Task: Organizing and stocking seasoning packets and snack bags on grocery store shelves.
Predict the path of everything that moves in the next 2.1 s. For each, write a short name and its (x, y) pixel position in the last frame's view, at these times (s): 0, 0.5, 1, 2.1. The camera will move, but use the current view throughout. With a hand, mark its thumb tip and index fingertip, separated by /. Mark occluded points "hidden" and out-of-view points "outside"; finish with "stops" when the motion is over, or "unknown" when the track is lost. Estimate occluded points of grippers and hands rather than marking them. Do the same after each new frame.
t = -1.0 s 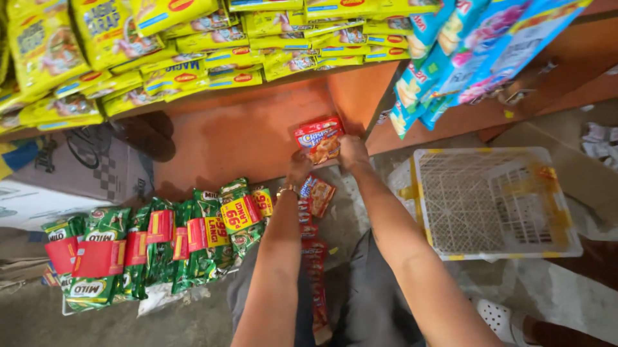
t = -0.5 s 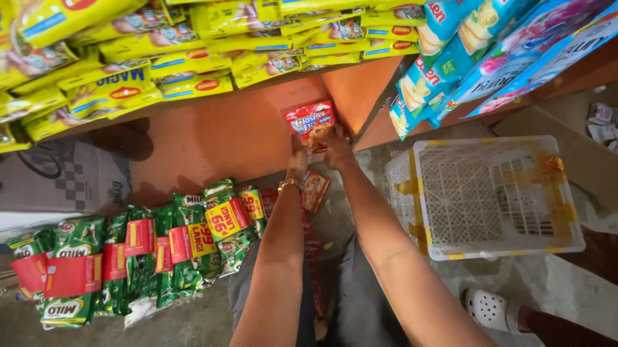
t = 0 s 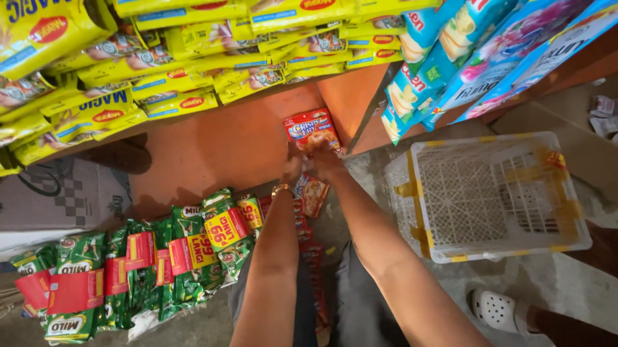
left hand: (309, 138)/(301, 125) (308, 143)/(304, 139) (316, 206)/(310, 198) (286, 298)/(280, 286)
right hand: (304, 167)/(309, 146) (321, 171)/(315, 140) (319, 192)/(312, 183) (321, 290)/(326, 279)

